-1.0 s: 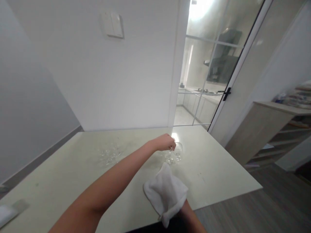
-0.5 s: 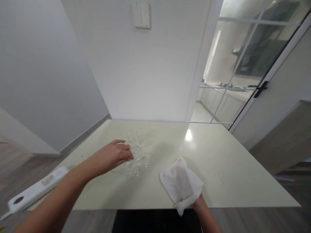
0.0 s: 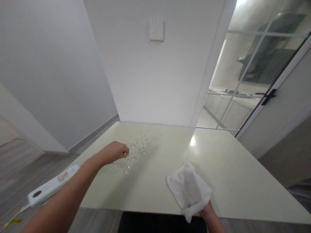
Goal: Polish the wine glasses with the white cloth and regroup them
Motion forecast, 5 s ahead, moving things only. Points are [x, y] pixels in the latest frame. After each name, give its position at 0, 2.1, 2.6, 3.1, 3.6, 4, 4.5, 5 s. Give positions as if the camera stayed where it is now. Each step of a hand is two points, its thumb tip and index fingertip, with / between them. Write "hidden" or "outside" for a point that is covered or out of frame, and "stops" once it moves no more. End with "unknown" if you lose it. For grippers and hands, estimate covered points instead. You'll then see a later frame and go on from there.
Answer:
white cloth: hidden [181, 184] [179, 178] [176, 178] stops
clear wine glass: hidden [167, 172] [176, 170] [172, 170] stops
left hand: [125, 154]/[126, 157] [164, 176]/[167, 161] [170, 171]/[172, 172] [163, 161]/[166, 169] [163, 161]/[166, 169] [163, 162]/[165, 169] [163, 162]/[166, 169] [165, 165]/[166, 169]

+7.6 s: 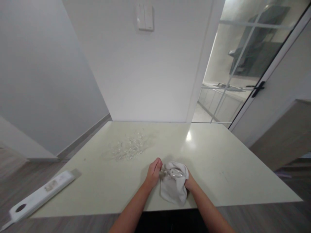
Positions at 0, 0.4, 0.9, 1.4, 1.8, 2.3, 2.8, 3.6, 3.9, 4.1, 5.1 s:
white cloth: [174, 184] [175, 186] [172, 184] [173, 187] [173, 188] [174, 189] [176, 180] [182, 171] [179, 168] [167, 174] [166, 179]
clear wine glass: [173, 172] [174, 174] [171, 174] [172, 175] [172, 173] [173, 174] [173, 165] [184, 164] [177, 163] [161, 164] [163, 163]
left hand: [160, 161]/[161, 170] [161, 160]/[161, 169] [160, 160]/[161, 168] [160, 160]/[160, 169] [160, 160]/[160, 168] [162, 161]/[162, 169] [159, 158]/[159, 165] [175, 176]/[174, 173] [166, 165]/[165, 163] [161, 165]/[162, 159] [165, 165]/[165, 155]
right hand: [174, 177]/[175, 168] [175, 178]/[174, 169] [173, 178]/[171, 170] [172, 180]/[171, 173] [173, 178]/[171, 175] [173, 179]/[171, 175] [178, 169]/[174, 169] [180, 165]/[180, 163] [171, 167]/[171, 163] [159, 178]/[158, 172] [161, 175]/[160, 167]

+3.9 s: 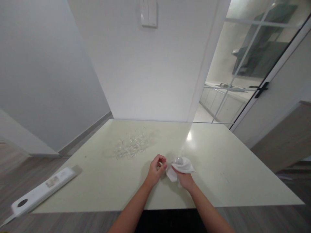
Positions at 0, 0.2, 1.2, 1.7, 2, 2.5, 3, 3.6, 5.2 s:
white cloth: [180, 168] [168, 173] [167, 178] [166, 179] [166, 178] [168, 167] [172, 174] [171, 177] [166, 178]
clear wine glass: [178, 162] [162, 163] [164, 162] [164, 161] [163, 161] [153, 154] [164, 162] [165, 165] [173, 138]
left hand: [167, 164]/[166, 162] [162, 164]/[163, 158] [166, 164]/[166, 154] [165, 162]/[165, 155] [166, 162]/[165, 155] [146, 151]/[149, 146] [167, 166]/[160, 150] [166, 173]/[160, 159] [178, 141]/[170, 131]
right hand: [172, 167]/[172, 163] [160, 176]/[159, 171] [161, 173]/[161, 166] [162, 173]/[161, 166] [162, 171]/[161, 165] [173, 159]/[167, 159] [168, 163]/[166, 160] [166, 165]/[165, 161] [163, 167]/[161, 163]

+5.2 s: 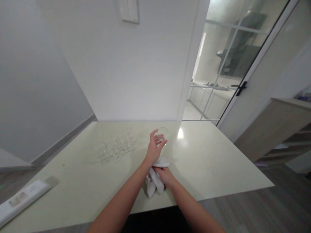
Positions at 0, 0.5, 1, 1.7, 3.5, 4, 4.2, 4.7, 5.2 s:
white cloth: [155, 179] [160, 185] [157, 178] [153, 169] [164, 166] [158, 168] [159, 171] [157, 172] [157, 168]
clear wine glass: [161, 138] [181, 134] [183, 135] [182, 138] stops
clear wine glass: hidden hidden hidden hidden [155, 161] [152, 163] [155, 165] [151, 167] [153, 164]
left hand: [166, 141]/[157, 131] [185, 135]/[179, 129] [189, 138]/[182, 131] [142, 154]/[140, 150] [152, 166]/[154, 160] [141, 158]/[145, 160] [146, 163]/[147, 164] [143, 160]/[143, 166] [142, 155]/[144, 163]

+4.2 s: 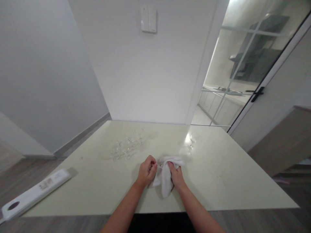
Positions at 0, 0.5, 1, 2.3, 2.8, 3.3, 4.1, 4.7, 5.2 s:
white cloth: [166, 173] [165, 175] [165, 170] [164, 184] [165, 185] [165, 186] [165, 185] [164, 186] [165, 179]
left hand: [155, 164]/[155, 165] [152, 160]/[151, 167] [151, 156]/[152, 164] [149, 162]/[151, 168] [149, 160]/[151, 167] [149, 166]/[149, 170] [134, 160]/[159, 157] [139, 160]/[158, 157] [156, 159]/[157, 163]
right hand: [169, 163]/[168, 161] [170, 162]/[168, 162] [161, 173]/[165, 159] [164, 170]/[163, 170] [163, 172]/[163, 174] stops

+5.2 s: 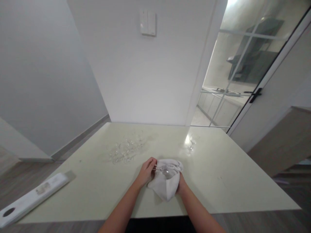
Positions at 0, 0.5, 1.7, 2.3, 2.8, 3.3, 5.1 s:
white cloth: [166, 181] [167, 175] [163, 187] [164, 180] [166, 166] hidden hidden
clear wine glass: [165, 172] [170, 162] [159, 164] [156, 162] [149, 154] [158, 160] [191, 154]
left hand: [157, 161]/[158, 165] [159, 164]/[161, 168] [157, 167]/[160, 157] [157, 163]/[158, 154] [144, 154]/[145, 149] [159, 163]/[151, 151] [203, 167]/[196, 162]

